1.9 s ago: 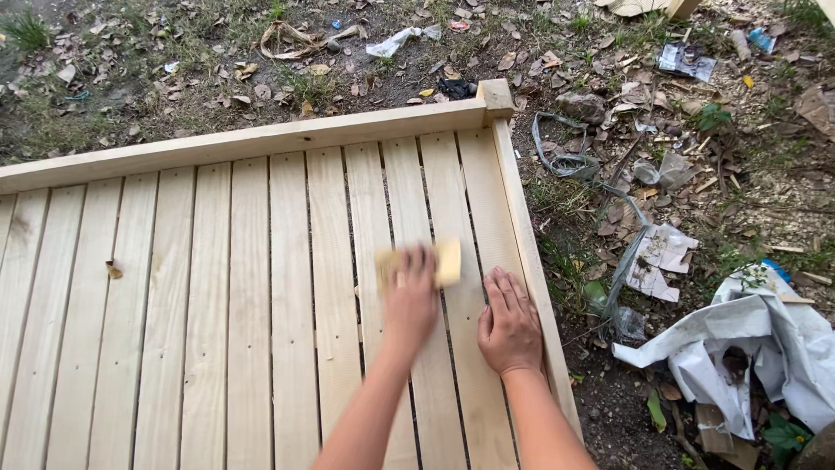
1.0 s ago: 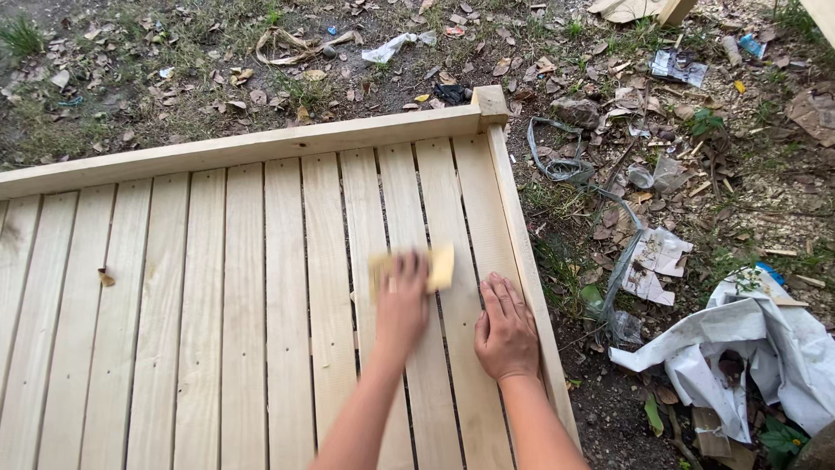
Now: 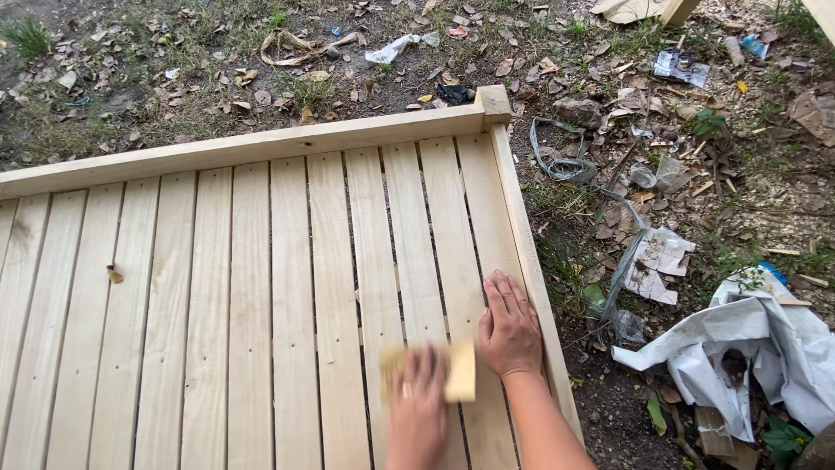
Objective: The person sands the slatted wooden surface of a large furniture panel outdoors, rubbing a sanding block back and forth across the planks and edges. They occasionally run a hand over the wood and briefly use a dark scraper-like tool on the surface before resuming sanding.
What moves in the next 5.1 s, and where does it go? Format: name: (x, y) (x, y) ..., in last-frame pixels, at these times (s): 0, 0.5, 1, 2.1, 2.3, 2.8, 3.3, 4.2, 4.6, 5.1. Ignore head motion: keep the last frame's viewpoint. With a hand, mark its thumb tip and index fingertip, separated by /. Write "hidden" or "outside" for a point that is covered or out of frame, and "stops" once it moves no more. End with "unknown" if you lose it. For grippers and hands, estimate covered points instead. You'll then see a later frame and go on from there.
folded sandpaper with tan backing and black grit side: (427, 372) (407, 176) (429, 359) (418, 333) (407, 233) (414, 396) (401, 195) (396, 194) (441, 397) (401, 174)
left hand: (439, 395)/(438, 351) (426, 183)/(422, 157) (441, 384)/(442, 344) (316, 310)/(290, 282) (314, 311)/(289, 281) (315, 311)/(290, 281) (314, 311)/(289, 281) (325, 312)/(306, 280) stops
right hand: (489, 311)/(489, 279) (489, 310)/(490, 277) (492, 309)/(489, 280) (382, 339)/(378, 307) (366, 232)/(367, 204) (385, 408)/(376, 372) (363, 199)/(364, 177) (360, 202)/(358, 179) (412, 420)/(400, 384) (362, 179)/(360, 158)

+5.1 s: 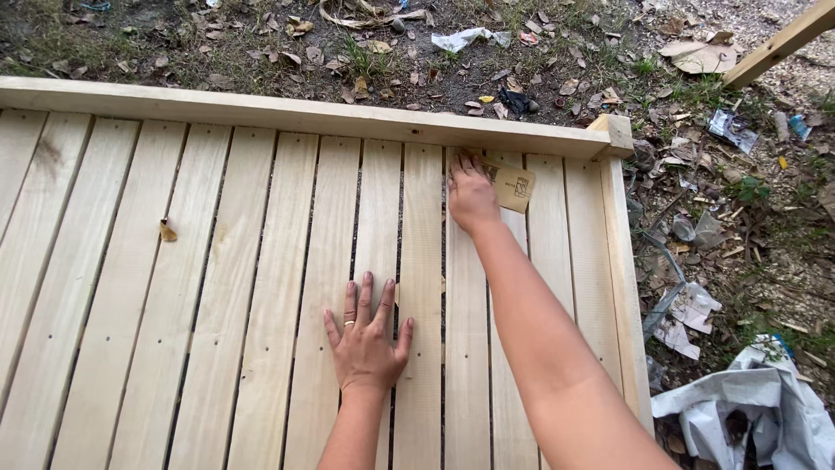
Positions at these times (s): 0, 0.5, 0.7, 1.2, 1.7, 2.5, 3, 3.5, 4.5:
folded sandpaper with tan backing and black grit side: (496, 183) (491, 223) (491, 188) (498, 283) (496, 264) (499, 203) (514, 290) (511, 306) (502, 396)
right hand: (453, 179)/(454, 156) (452, 228)/(448, 202) (451, 190)/(450, 163) (459, 295)/(453, 264) (455, 275)/(453, 245) (455, 208)/(458, 177) (467, 295)/(468, 264) (466, 321)/(467, 288) (457, 426)/(451, 385)

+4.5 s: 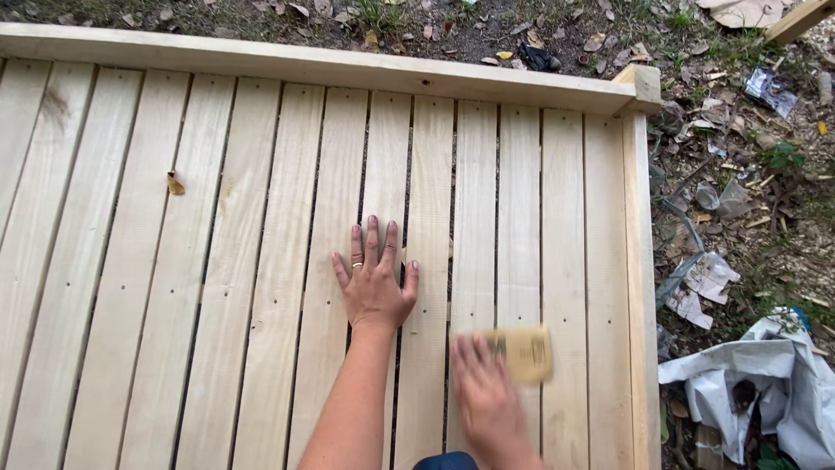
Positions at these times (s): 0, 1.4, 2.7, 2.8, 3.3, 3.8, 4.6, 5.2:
folded sandpaper with tan backing and black grit side: (506, 354) (506, 316) (504, 460) (502, 403) (519, 419) (532, 441) (520, 334) (537, 284)
left hand: (412, 265)/(391, 223) (423, 334)/(410, 297) (422, 334)/(411, 296) (422, 334)/(411, 298) (422, 336)/(411, 298) (423, 335)/(410, 298) (436, 275)/(422, 235) (432, 275)/(422, 237)
right hand: (461, 381)/(456, 342) (458, 331)/(459, 297) outside/(453, 439) (460, 421)/(451, 381) (478, 438)/(469, 394) (490, 459)/(481, 413) (478, 352)/(473, 313) (493, 302)/(492, 266)

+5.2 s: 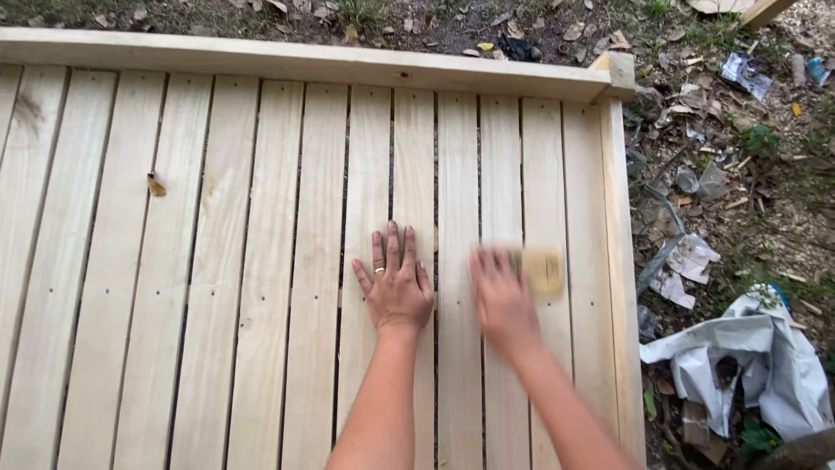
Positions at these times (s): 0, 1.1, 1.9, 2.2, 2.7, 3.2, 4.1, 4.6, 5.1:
folded sandpaper with tan backing and black grit side: (521, 270) (550, 391) (554, 312) (552, 316) (556, 211) (573, 253) (572, 241) (576, 262) (568, 170)
right hand: (479, 290)/(476, 255) (503, 396)/(502, 357) (505, 329)/(508, 293) (499, 327)/(503, 292) (508, 221)/(512, 191) (521, 256)/(523, 231) (525, 247)/(523, 219) (526, 274)/(527, 244) (520, 171)/(520, 146)

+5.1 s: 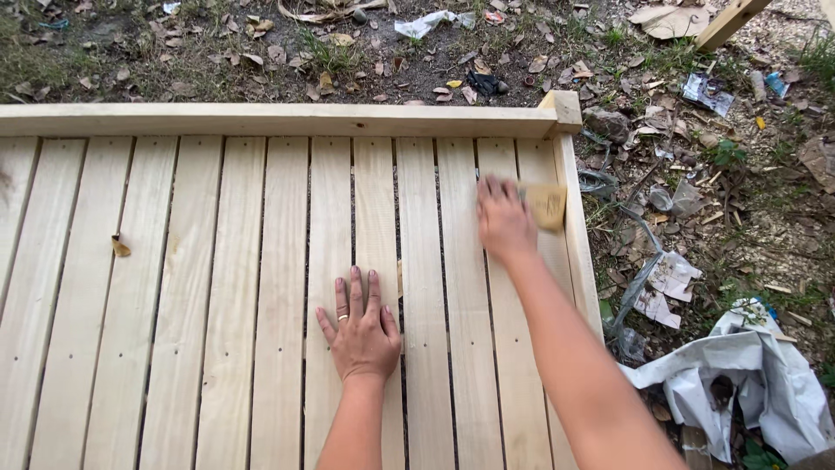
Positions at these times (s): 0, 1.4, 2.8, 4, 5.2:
folded sandpaper with tan backing and black grit side: (527, 204) (562, 440) (536, 218) (558, 440) (469, 271)
right hand: (481, 208)/(480, 183) (506, 446)/(505, 403) (490, 215)/(486, 191) (508, 449)/(504, 408) (427, 292)/(423, 261)

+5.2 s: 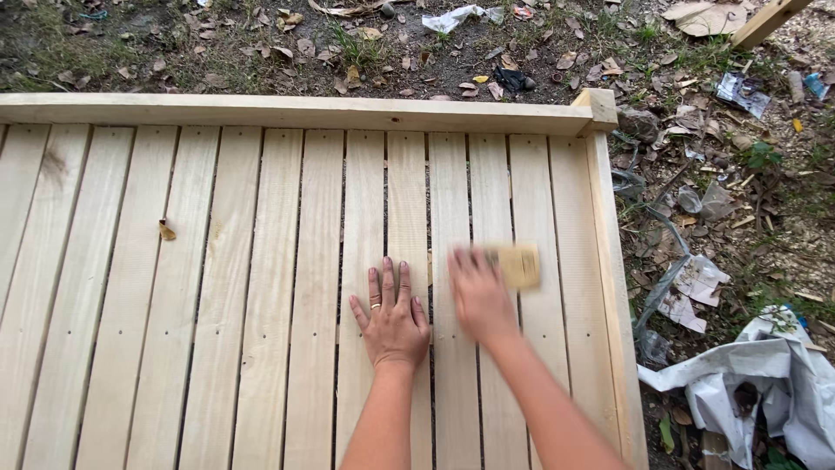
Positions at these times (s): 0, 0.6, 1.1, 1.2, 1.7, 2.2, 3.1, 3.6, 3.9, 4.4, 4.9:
folded sandpaper with tan backing and black grit side: (498, 266) (485, 286) (439, 377) (425, 366) (407, 367) (400, 241) (387, 297) (377, 273) (382, 268) (403, 328) (412, 318)
left hand: (414, 299)/(402, 263) (416, 301)/(402, 265) (436, 351)/(443, 324) (414, 345)/(419, 338) (421, 386)/(424, 348) (425, 251)/(418, 222) (409, 314)/(405, 277) (400, 282)/(393, 254) (405, 279)/(398, 250) (420, 345)/(420, 313) (430, 335)/(429, 300)
right hand: (456, 285)/(453, 255) (445, 310)/(438, 281) (498, 346)/(468, 340) (480, 334)/(459, 333) (481, 338)/(490, 305) stops

